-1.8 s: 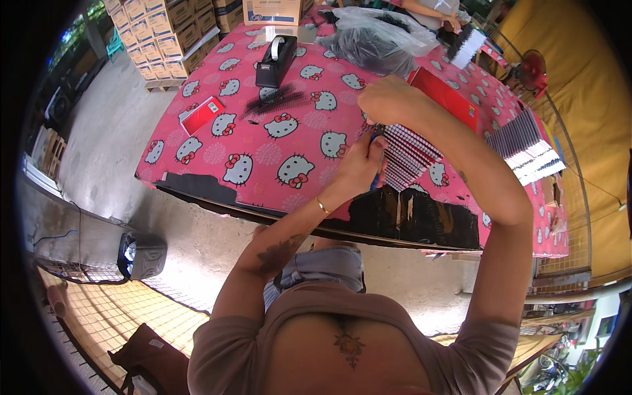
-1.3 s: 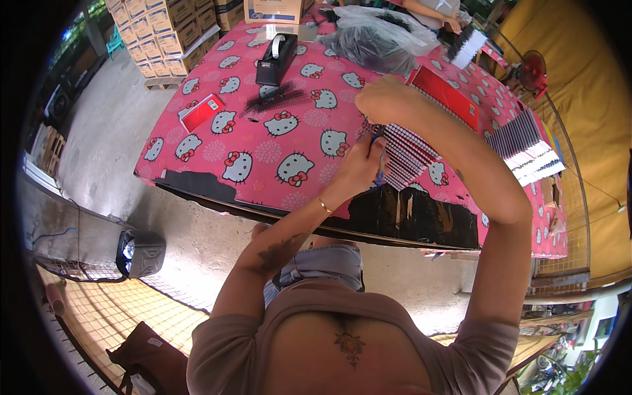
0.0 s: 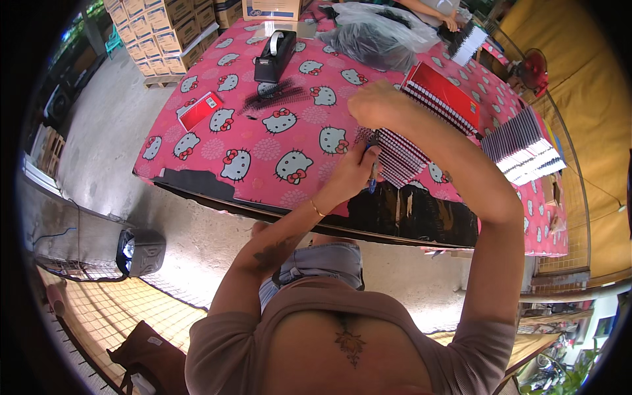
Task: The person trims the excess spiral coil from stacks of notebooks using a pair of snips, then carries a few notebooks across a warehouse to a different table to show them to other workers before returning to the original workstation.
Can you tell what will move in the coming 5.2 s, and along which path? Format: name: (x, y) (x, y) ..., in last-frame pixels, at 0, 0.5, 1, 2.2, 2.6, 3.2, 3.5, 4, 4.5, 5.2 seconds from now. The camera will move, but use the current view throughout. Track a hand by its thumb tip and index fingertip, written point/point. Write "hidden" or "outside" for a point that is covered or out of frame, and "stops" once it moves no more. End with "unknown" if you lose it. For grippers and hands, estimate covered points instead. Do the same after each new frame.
blue-handled snips: (372, 158) (373, 158) (372, 158) (369, 166) (369, 173) (367, 171) (367, 173) (364, 177) stops
left hand: (375, 146)/(377, 153) (374, 147)/(376, 154) (375, 147)/(377, 155) (372, 155)/(373, 164) (370, 159)/(373, 166) (368, 159)/(370, 165) (370, 161)/(371, 167) (368, 164)/(369, 172) stops
right hand: (366, 117)/(364, 115) (365, 117)/(364, 115) (365, 116)/(363, 114) (359, 126)/(356, 123) (360, 128)/(358, 125) (360, 136)/(355, 128) (361, 136)/(355, 126) (359, 138)/(356, 132) stops

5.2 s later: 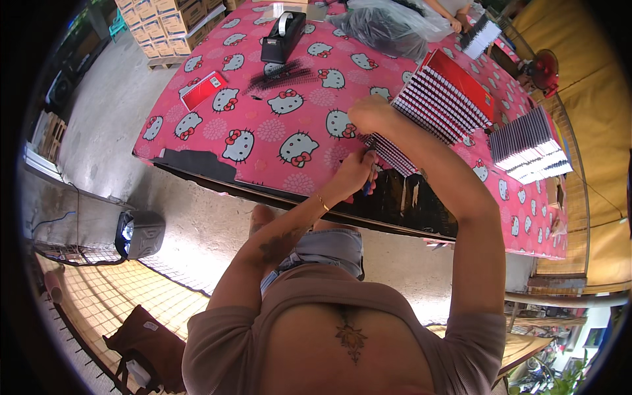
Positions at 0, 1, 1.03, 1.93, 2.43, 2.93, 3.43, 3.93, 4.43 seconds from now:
blue-handled snips: (368, 168) (369, 168) (369, 168) (367, 172) (360, 171) (283, 133) (274, 141) stops
bunch of black coil offcuts: hidden hidden hidden hidden hidden (499, 75) (460, 27) hidden hidden
left hand: (373, 153)/(375, 161) (368, 149)/(372, 161) (368, 150)/(372, 162) (366, 152)/(372, 164) (363, 151)/(367, 164) (289, 129)/(287, 130) (283, 141)/(282, 144) (288, 134)/(286, 137) (286, 137)/(284, 142)
right hand: (365, 127)/(360, 122) (364, 131)/(361, 126) (365, 131)/(361, 126) (365, 135)/(362, 133) (351, 131)/(350, 127) (502, 64)/(497, 65) (462, 26)/(448, 26) (409, 43)/(428, 31) (418, 12)/(420, 22)

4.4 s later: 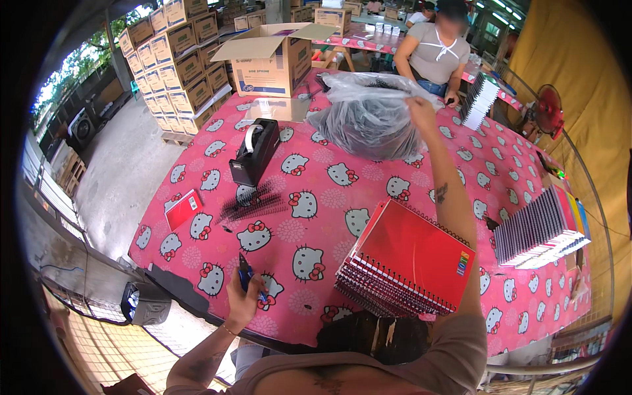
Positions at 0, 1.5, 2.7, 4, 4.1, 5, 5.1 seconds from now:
blue-handled snips: (248, 276) (254, 272) (341, 281) (336, 287) (333, 290) (344, 297) (342, 295)
left hand: (255, 276)/(254, 279) (261, 273)/(260, 275) (332, 291)/(340, 261) (333, 298)/(330, 267) (333, 300)/(329, 269) (329, 300)/(345, 287) (323, 295)/(343, 287)
right hand: (404, 98)/(408, 110) (411, 140)/(411, 116) (375, 271)/(361, 247) (379, 275)/(362, 246) unknown

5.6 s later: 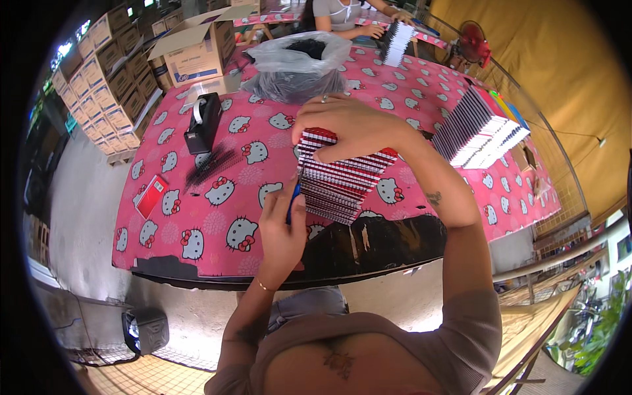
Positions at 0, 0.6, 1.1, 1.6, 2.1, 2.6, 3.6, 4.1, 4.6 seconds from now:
blue-handled snips: (296, 191) (306, 198) (304, 193) (304, 196) (298, 200) (300, 203) (298, 210) (294, 209) (297, 214)
left hand: (299, 198)/(292, 182) (290, 201)/(302, 191) (288, 195)/(300, 185) (291, 199)/(302, 190) (293, 203)/(288, 186) (293, 206)/(296, 193) (293, 207)/(296, 199) (292, 209)/(287, 200) (294, 211)/(291, 205)

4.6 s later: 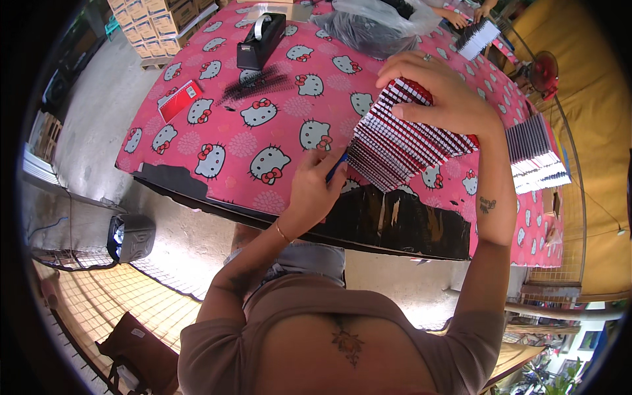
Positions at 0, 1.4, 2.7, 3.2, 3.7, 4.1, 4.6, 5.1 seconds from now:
blue-handled snips: (341, 161) (337, 164) (336, 171) (335, 178) stops
left hand: (340, 157)/(336, 149) (338, 168)/(330, 161) (328, 165)/(337, 169) (328, 167)/(334, 174) (331, 172)/(333, 178) (325, 165)/(332, 175) stops

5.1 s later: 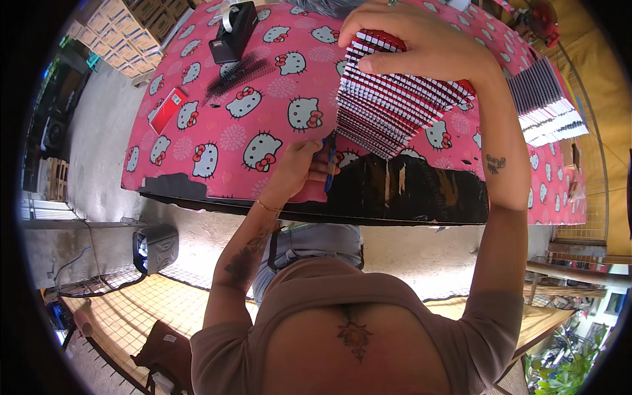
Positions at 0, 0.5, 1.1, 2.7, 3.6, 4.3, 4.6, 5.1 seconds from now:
blue-handled snips: (329, 155) (323, 149) (332, 157) hidden (284, 134) stops
stack of red spiral notebooks: (396, 95) (407, 87) (401, 84) (398, 85) (378, 81) (482, 92) (500, 90) (511, 87)
left hand: (318, 142)/(328, 150) (311, 138)/(323, 143) (318, 146)/(328, 151) (337, 158)/(332, 155) (335, 114)/(340, 116) (440, 98)/(436, 100) (465, 88)/(460, 91) (480, 82)/(481, 83)
right hand: (372, 64)/(353, 37) outside (376, 155)/(418, 122) (374, 154)/(417, 122) (420, 131)/(409, 119) (482, 134)/(477, 131) (494, 124)/(489, 125) (492, 121)/(496, 125)

